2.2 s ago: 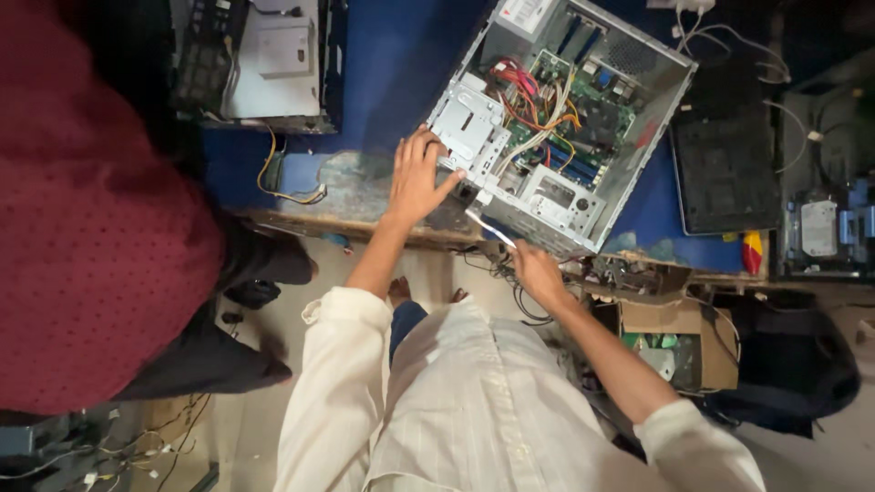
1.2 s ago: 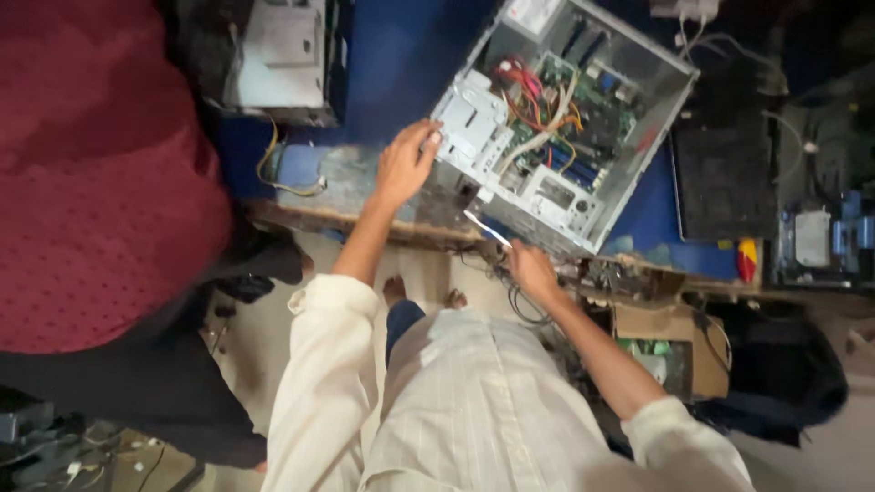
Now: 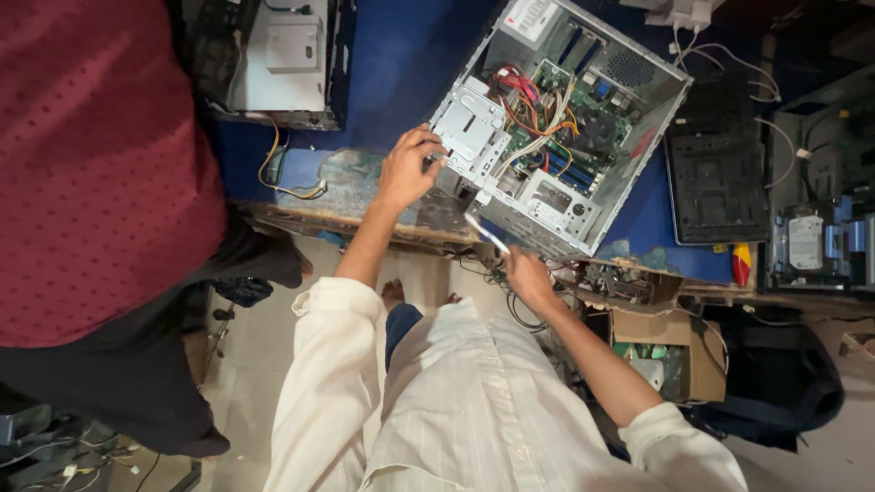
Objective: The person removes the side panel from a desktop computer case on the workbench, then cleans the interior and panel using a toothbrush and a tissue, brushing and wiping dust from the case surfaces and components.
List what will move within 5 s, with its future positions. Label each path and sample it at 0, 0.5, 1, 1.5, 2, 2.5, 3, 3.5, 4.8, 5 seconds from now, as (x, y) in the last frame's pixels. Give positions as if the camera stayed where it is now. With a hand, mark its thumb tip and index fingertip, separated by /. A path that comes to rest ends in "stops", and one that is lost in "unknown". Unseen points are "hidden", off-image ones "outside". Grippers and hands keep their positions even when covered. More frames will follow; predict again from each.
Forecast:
white and blue toothbrush: (491, 236) (493, 234) (495, 240) (490, 239) (492, 246) (508, 257) (489, 249) (497, 246) (499, 243) (508, 247)
left hand: (441, 162)/(442, 153) (425, 126)/(431, 121) (422, 121)/(430, 121) (422, 122)/(430, 126) (423, 127)/(427, 129) (598, 220)/(624, 198) outside outside (417, 209)/(441, 198) (426, 259)/(441, 254)

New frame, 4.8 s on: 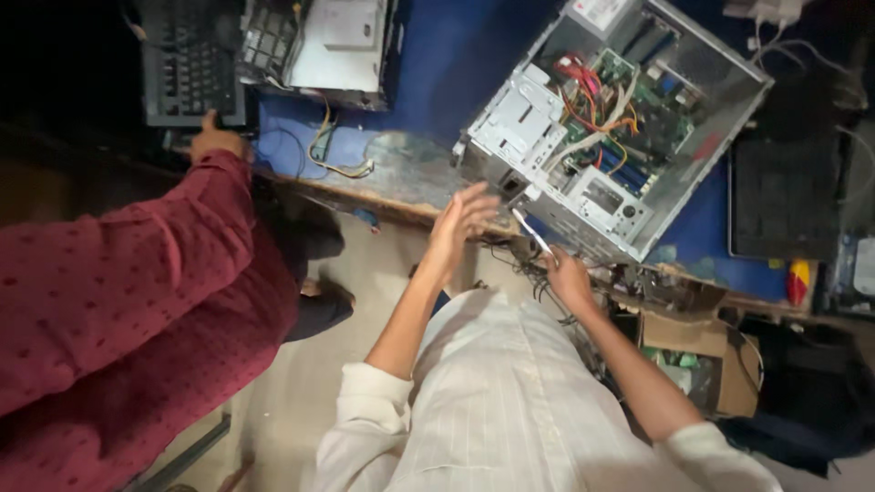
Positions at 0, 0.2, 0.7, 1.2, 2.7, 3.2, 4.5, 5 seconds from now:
white and blue toothbrush: (536, 236) (545, 242) (499, 261) (458, 216) (669, 131) (666, 123) (519, 208) (595, 192)
small blue brush: hidden hidden hidden hidden hidden (716, 201) (502, 217) (477, 175)
flat black plastic panel: (783, 175) (783, 175) (783, 175) (783, 175) (786, 150) (790, 159) (799, 156) (799, 156)
left hand: (461, 198)/(485, 188) (462, 247)/(476, 243) (519, 267)/(518, 269) (461, 242)/(470, 235) (665, 173)/(657, 157) (672, 167)/(657, 152) (508, 219)/(530, 226) (467, 185)/(479, 198)
right hand: (544, 251)/(547, 245) (556, 259)/(558, 262) (513, 272)/(510, 271) (614, 276)/(610, 269) (710, 214)/(734, 210) (727, 220)/(744, 211) (510, 263)/(509, 240) (611, 222)/(612, 224)

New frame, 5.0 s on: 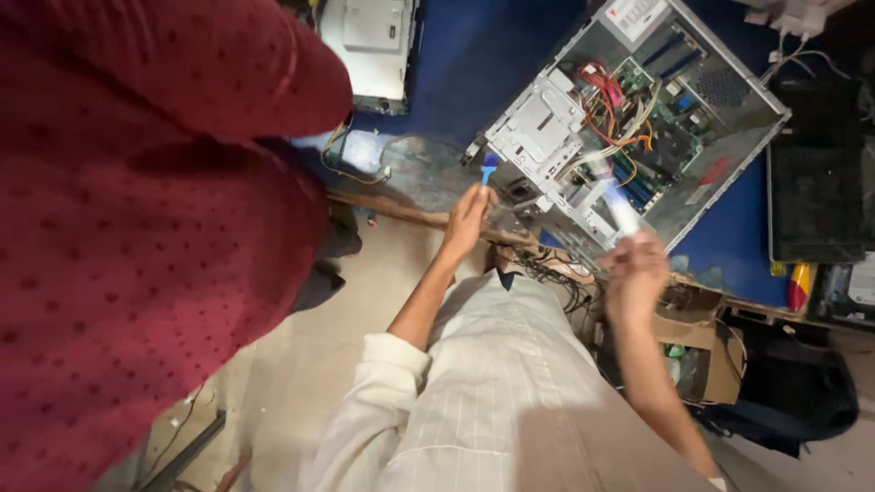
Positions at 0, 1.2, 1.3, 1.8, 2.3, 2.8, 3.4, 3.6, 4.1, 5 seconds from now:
white and blue toothbrush: (618, 205) (650, 190) (614, 170) (621, 139) (686, 153) (723, 164) (696, 167) (699, 172) (705, 182) (709, 179)
small blue brush: (487, 175) (520, 234) (500, 204) (511, 218) (484, 187) (481, 183) (479, 178) (455, 194) (450, 210) (461, 197)
left hand: (484, 191)/(495, 204) (504, 223)/(510, 217) (491, 207)/(495, 199) (498, 223)/(505, 217) (474, 192)/(476, 194) (474, 184)/(479, 187) (474, 181)/(476, 183) (461, 192)/(462, 194) (450, 205)/(456, 207) (466, 188)/(460, 192)
right hand: (634, 236)/(634, 237) (577, 230)/(570, 225) (570, 227)/(561, 223) (585, 182)/(576, 177) (651, 194)/(635, 193) (684, 206)/(668, 206) (661, 210)/(646, 206) (662, 211)/(647, 209) (668, 218)/(651, 217) (672, 216)/(655, 214)

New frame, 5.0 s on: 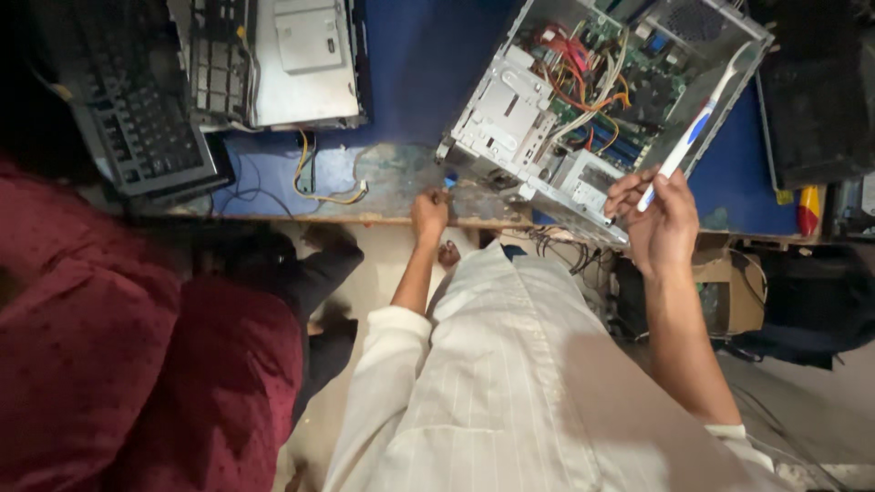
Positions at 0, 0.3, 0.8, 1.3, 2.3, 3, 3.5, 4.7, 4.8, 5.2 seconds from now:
white and blue toothbrush: (694, 130) (700, 132) (690, 128) (687, 127) (547, 131) stops
small blue brush: (447, 184) (462, 168) (465, 181) (467, 173) (440, 165) (434, 178) (424, 178) (473, 184) (466, 190) (458, 175)
left hand: (449, 177)/(444, 182) (457, 181)/(460, 180) (461, 186)/(458, 187) (460, 180)/(458, 174) (437, 175)/(435, 174) (432, 170)/(428, 170) (427, 175)/(424, 174) (457, 197)/(459, 187) (455, 194)/(454, 191) (451, 179)/(449, 175)
right hand: (662, 176)/(645, 176) (667, 178)/(651, 176) (659, 174)/(642, 174) (648, 176)/(634, 174) (565, 161)/(567, 164) stops

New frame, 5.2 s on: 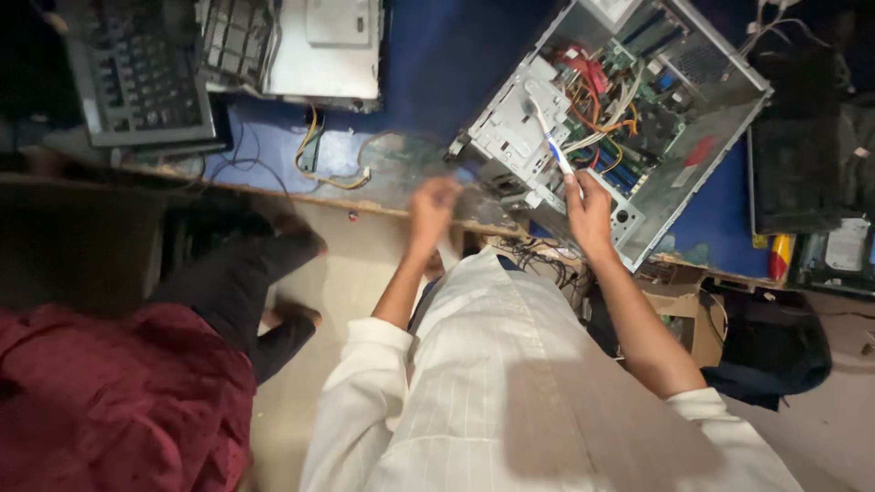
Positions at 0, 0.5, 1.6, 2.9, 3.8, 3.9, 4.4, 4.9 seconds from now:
white and blue toothbrush: (555, 148) (504, 178) (458, 150) (352, 236) (360, 227) (358, 225) (353, 232) (364, 233)
small blue brush: (459, 178) (461, 181) (509, 232) (436, 183) (442, 172) (440, 170) (435, 180) (436, 195)
left hand: (453, 181)/(451, 176) (465, 199)/(475, 188) (463, 151)/(483, 147) (359, 237)/(369, 235) (367, 232)/(377, 231) (367, 232)/(377, 231) (359, 235)/(371, 235) (370, 235)/(380, 233)
right hand: (569, 177)/(568, 183) (518, 218)/(510, 204) (528, 241)/(527, 240) (417, 191)/(416, 191) (421, 190)/(420, 187) (418, 185)/(415, 179) (412, 190)/(411, 180) (424, 199)/(422, 194)

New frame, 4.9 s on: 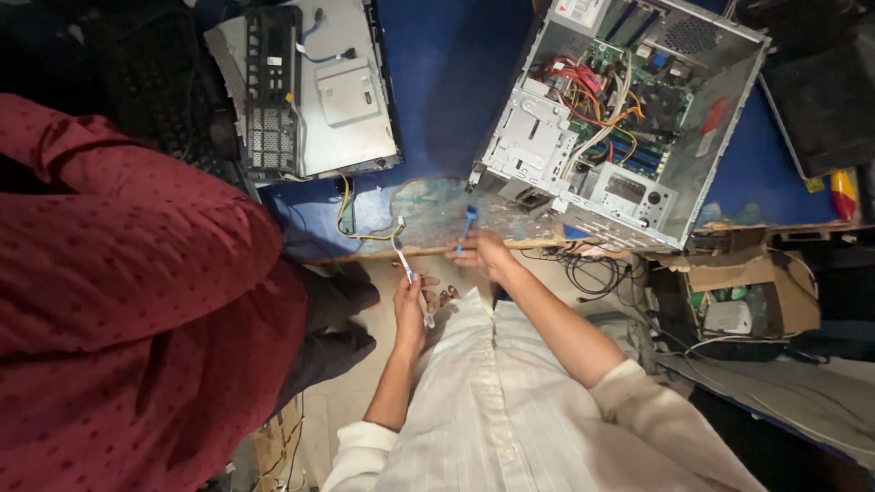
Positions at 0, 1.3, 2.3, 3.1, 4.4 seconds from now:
white and blue toothbrush: (410, 276) (408, 272) (431, 252) (431, 254) (745, 180)
small blue brush: (468, 224) (490, 210) (487, 225) (505, 228) (782, 159)
left hand: (416, 276)/(425, 272) (417, 274)/(426, 270) (443, 254)/(445, 257) (442, 258)/(448, 255) (680, 127)/(699, 82)
right hand: (458, 231)/(454, 227) (476, 219)/(474, 216) (480, 226)/(474, 226) (490, 235)/(485, 234) (754, 178)/(750, 175)

